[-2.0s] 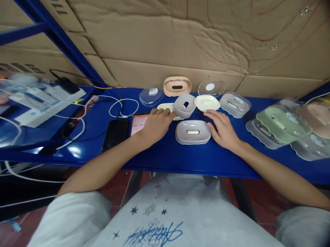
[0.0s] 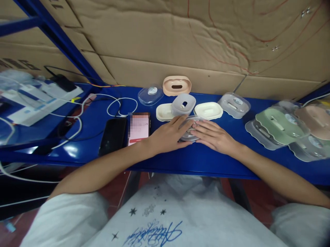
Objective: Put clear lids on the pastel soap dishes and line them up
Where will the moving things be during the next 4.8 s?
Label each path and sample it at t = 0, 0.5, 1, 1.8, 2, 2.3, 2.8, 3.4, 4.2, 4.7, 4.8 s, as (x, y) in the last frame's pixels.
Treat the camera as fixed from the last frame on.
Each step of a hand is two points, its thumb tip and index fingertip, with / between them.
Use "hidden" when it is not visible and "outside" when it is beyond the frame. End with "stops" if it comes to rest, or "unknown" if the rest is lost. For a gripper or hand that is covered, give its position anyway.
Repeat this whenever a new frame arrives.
gray soap dish: (191, 132) (194, 131) (217, 103) (214, 100) stops
clear lid with sticker: (192, 128) (194, 126) (217, 99) (214, 97) stops
gray slotted soap dish insert: (184, 105) (184, 105) (184, 105) (184, 105) (184, 105) (177, 104) (178, 99) (175, 104) (188, 105) (186, 128) (185, 129)
cream soap dish base: (208, 110) (208, 110) (208, 110) (204, 115) (207, 119) (201, 127) (200, 127) (186, 150) (186, 130) stops
cream soap dish base: (166, 112) (166, 112) (167, 112) (184, 129) (186, 130) (183, 136) (181, 121) (172, 106) stops
left hand: (191, 141)/(193, 121) (190, 140)/(192, 121) (179, 128)/(175, 116) (185, 139)/(182, 137) (187, 141)/(182, 139) (175, 120)/(182, 109) (175, 119)/(175, 110) (172, 114)/(172, 116) (177, 119)/(181, 115) (184, 142)/(187, 136) (184, 145)/(187, 138)
right hand: (198, 141)/(188, 131) (198, 141)/(191, 125) (217, 113)/(220, 95) (207, 124)/(203, 121) (206, 129)/(202, 125) (204, 136)/(198, 132) (198, 141)/(192, 136) (190, 164)/(183, 159) (195, 143)/(187, 138) (197, 137)/(189, 130) (198, 137)/(188, 133)

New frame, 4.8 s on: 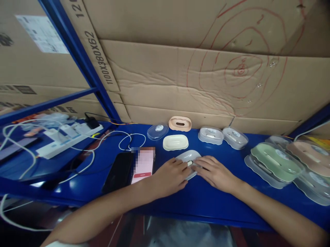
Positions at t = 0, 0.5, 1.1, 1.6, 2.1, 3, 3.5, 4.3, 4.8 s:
gray slotted soap dish insert: (188, 163) (185, 168) (187, 168) (190, 167) (200, 158) (218, 153) stops
cream soap dish base: (176, 143) (176, 143) (176, 143) (176, 143) (176, 144) (188, 161) (187, 160) hidden hidden
peach slotted soap dish insert: (180, 123) (180, 123) (180, 123) (180, 123) (180, 123) (178, 124) (185, 146) (188, 156) (188, 156)
clear lid with sticker: (158, 131) (159, 130) (184, 154) (190, 163) (200, 154) (218, 149) stops
clear lid with sticker: hidden hidden (159, 133) (159, 133) (159, 133) (159, 133) (159, 133) (161, 138) (187, 154)
left hand: (187, 181)/(189, 173) (161, 140)/(156, 130) (180, 160)/(177, 148) (185, 183)/(190, 156) (184, 163)/(183, 143) (179, 170)/(179, 163) (176, 162)/(178, 157) (162, 145)/(157, 135) (186, 165)/(187, 146)
right hand: (200, 173)/(191, 168) (198, 178)/(190, 171) (198, 175)/(200, 154) (201, 177)/(192, 162) (207, 165)/(202, 152) (181, 127)/(182, 115) (190, 152)/(183, 144) (194, 170)/(184, 164) (193, 166)/(190, 148)

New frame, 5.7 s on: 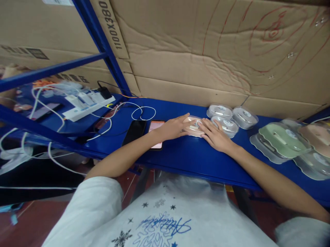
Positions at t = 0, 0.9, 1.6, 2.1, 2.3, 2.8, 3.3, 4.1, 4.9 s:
gray soap dish: (220, 113) (220, 113) (220, 113) (220, 113) (220, 113) (220, 113) (220, 113) (220, 120) (233, 125)
gray slotted soap dish insert: (226, 127) (226, 127) (226, 127) (215, 127) (208, 131) (202, 132) (204, 116) stops
peach slotted soap dish insert: (194, 128) (194, 127) (193, 128) (183, 123) (183, 123) (182, 120) (173, 114) stops
clear lid with sticker: (226, 124) (226, 124) (226, 124) (215, 123) (208, 120) (201, 114) hidden hidden hidden
clear lid with sticker: (194, 125) (195, 124) (194, 124) (178, 110) (171, 104) stops
left hand: (187, 132)/(196, 121) (186, 131)/(194, 120) (189, 134)/(191, 119) (177, 115)/(175, 105) (186, 128)/(186, 121) (185, 119)/(187, 120) (184, 131)/(183, 125) (183, 129)/(185, 125) (181, 128)/(184, 127)
right hand: (202, 135)/(197, 123) (204, 133)/(195, 124) (202, 135)/(195, 124) (211, 131)/(210, 118) (206, 122)/(201, 115) (204, 142)/(203, 137) (219, 106)/(214, 101) (219, 125)/(218, 114) (210, 129)/(210, 132)

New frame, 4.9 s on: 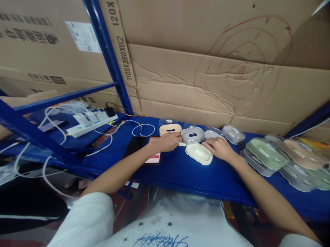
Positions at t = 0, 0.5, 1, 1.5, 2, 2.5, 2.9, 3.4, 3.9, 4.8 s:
cream soap dish base: (181, 143) (186, 142) (186, 144) (186, 144) (187, 143) (187, 143) (188, 142) (188, 141) stops
gray slotted soap dish insert: (233, 134) (233, 134) (232, 134) (229, 135) (227, 137) (227, 136) (225, 137) (226, 136) (212, 127) (218, 127)
clear lid with sticker: (234, 132) (234, 132) (230, 131) (226, 131) (235, 134) (237, 135) (237, 135) (237, 135) (237, 135) hidden
left hand: (177, 144)/(181, 143) (182, 141)/(183, 142) (183, 146)/(186, 143) (184, 146)/(185, 145) (183, 146)/(185, 145) (183, 146)/(185, 145) (183, 146)/(185, 145) (183, 146)/(185, 144) (182, 144)/(184, 142) (188, 157)/(189, 153)
right hand: (203, 144)/(204, 147) (198, 155)/(196, 148) (229, 134)/(232, 129) (226, 134)/(226, 133) (222, 133)/(225, 136) (222, 137)/(222, 137) (223, 137)/(222, 135) (223, 140)/(222, 134) (220, 131)/(217, 128) (227, 136)/(226, 127)

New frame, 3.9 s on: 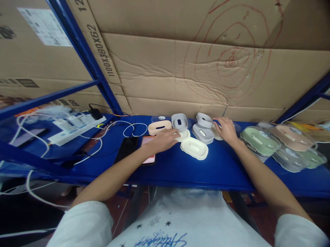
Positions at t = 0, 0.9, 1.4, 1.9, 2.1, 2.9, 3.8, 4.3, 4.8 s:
cream soap dish base: (183, 135) (181, 135) (181, 135) (181, 134) (181, 134) (181, 134) (179, 133) (179, 133) (178, 142)
green slotted soap dish insert: (260, 141) (260, 141) (236, 133) (230, 131) (228, 127) (211, 119) stops
clear lid with sticker: (262, 137) (262, 137) (236, 127) (235, 123) stops
cream soap dish base: hidden hidden hidden hidden (232, 136) (231, 130) (193, 122) (198, 145) (198, 145)
gray soap dish: (256, 153) (256, 153) (256, 153) (256, 153) (256, 153) (256, 153) (256, 153) (248, 146) (230, 143)
clear lid with sticker: hidden hidden hidden hidden hidden (248, 144) (248, 144) (249, 143) (231, 140)
left hand: (177, 140)/(179, 137) (184, 153)/(185, 148) (181, 148)/(183, 146) (181, 148)/(182, 145) (181, 148)/(182, 145) (181, 148)/(182, 145) (181, 149)/(183, 145) (182, 148)/(182, 145) (188, 155)/(194, 150)
right hand: (215, 123)/(212, 120) (222, 127)/(220, 118) (233, 127)/(228, 122) (230, 134)/(230, 131) (233, 129)/(234, 125) (232, 133)/(233, 129) (197, 136)/(195, 122) (243, 143)/(244, 134) (223, 149)/(222, 135)

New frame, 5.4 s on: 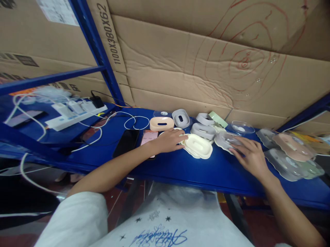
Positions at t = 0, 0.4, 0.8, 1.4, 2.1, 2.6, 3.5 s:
gray soap dish: (228, 143) (197, 114) (186, 122) stops
clear lid with sticker: (229, 140) (198, 111) (197, 110) stops
gray soap dish with clear lid: (285, 165) (285, 165) (285, 165) (256, 153) (234, 135) (226, 140) (225, 142)
right hand: (231, 149)/(228, 147) (199, 121)/(197, 119) (239, 133)/(239, 127) (246, 153)/(253, 142) (240, 134)/(239, 130) (224, 146)/(224, 135) (225, 140)/(221, 136)

